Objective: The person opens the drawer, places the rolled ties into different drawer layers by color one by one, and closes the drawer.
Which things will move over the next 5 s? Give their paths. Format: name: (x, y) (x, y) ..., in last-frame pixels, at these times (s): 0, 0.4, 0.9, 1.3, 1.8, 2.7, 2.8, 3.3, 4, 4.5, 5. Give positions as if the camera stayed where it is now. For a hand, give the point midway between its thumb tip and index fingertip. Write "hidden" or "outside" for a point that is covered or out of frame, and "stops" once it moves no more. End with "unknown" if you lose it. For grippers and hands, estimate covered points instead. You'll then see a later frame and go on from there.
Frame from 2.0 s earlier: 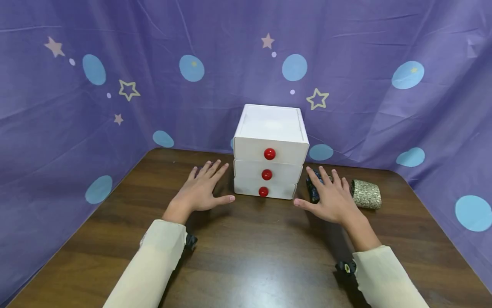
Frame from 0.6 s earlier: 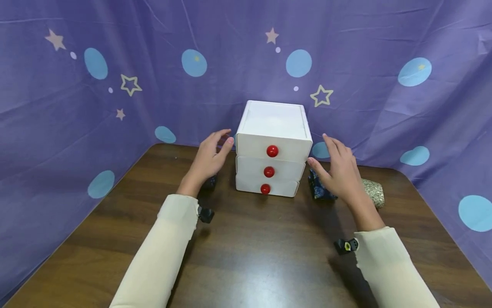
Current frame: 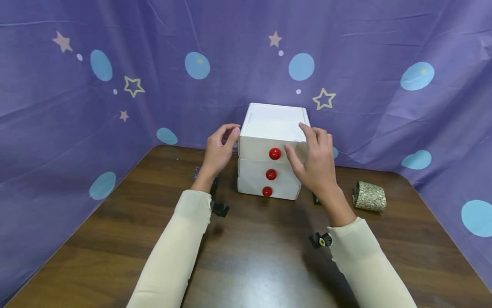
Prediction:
white plastic drawer with red knob: (275, 150) (275, 150) (275, 149) (275, 150) (275, 151) (275, 154) (275, 155) (275, 157) (275, 161) (275, 163) (275, 167)
right hand: (287, 136) (265, 146) (262, 153) (263, 154) (263, 155) (263, 160) (263, 160) (262, 163) (262, 168) (263, 171) (263, 174)

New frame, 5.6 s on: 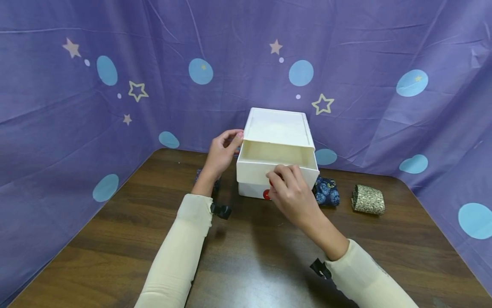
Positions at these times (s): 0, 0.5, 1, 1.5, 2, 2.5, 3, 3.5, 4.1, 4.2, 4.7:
white plastic drawer with red knob: (277, 172) (277, 174) (276, 175) (277, 179) (276, 182) (276, 186) (276, 191) (275, 195) stops
right hand: (265, 179) (265, 181) (264, 183) (264, 186) (265, 191) (264, 194) (264, 199) (262, 204) (261, 208) (260, 209) (257, 212)

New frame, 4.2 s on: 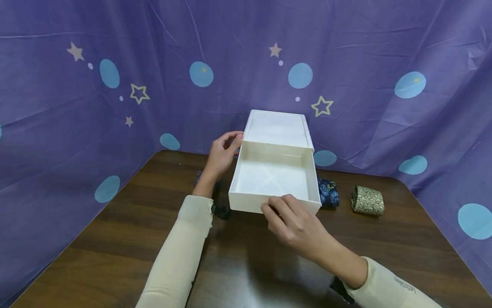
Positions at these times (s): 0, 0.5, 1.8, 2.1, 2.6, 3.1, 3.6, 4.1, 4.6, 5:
rolled dark blue floral tie: (327, 193) (327, 193) (327, 193) (327, 193) (327, 194) (326, 194) (324, 191) (324, 187) (328, 176) (337, 165)
right hand: (260, 210) (257, 212) (326, 166) (322, 175) (318, 192) (317, 193) (315, 191) (318, 186) (325, 176) (331, 166)

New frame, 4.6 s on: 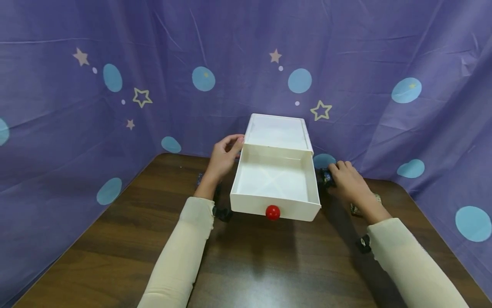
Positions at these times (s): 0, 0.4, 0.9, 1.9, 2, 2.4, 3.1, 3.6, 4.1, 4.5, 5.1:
rolled dark blue floral tie: (327, 178) (336, 167) (339, 153) (330, 129) (327, 129) (313, 136) (291, 156) (288, 167) (288, 171) (287, 174) (286, 176)
right hand: (324, 179) (330, 168) (334, 156) (325, 131) (322, 130) (309, 136) (289, 156) (282, 168) (282, 172) (282, 176) (279, 182)

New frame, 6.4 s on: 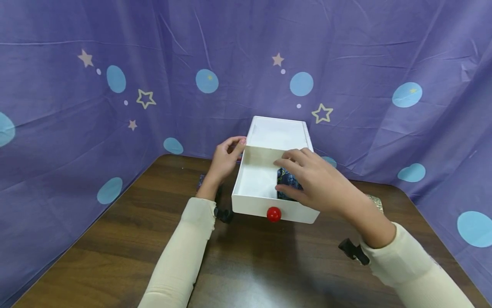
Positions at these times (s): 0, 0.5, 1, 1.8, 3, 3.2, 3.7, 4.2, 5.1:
white plastic drawer with red knob: (276, 203) (276, 203) (276, 203) (276, 203) (277, 198) (277, 196) (278, 193) (278, 191) (279, 185)
right hand: (270, 177) (258, 192) (254, 211) (258, 222) (262, 213) (262, 211) (264, 207) (264, 205) (265, 196)

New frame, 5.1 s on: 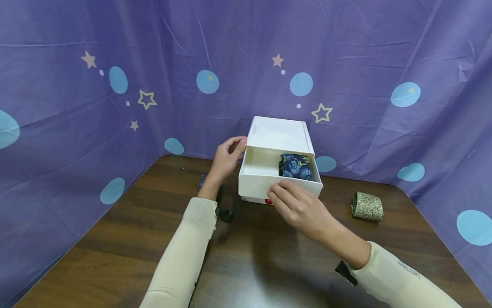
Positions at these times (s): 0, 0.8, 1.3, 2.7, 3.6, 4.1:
white plastic drawer with red knob: (279, 184) (278, 177) (278, 175) (278, 166) (278, 162) (278, 160)
right hand: (266, 194) (266, 185) (267, 183) (267, 173) (268, 168) (267, 165)

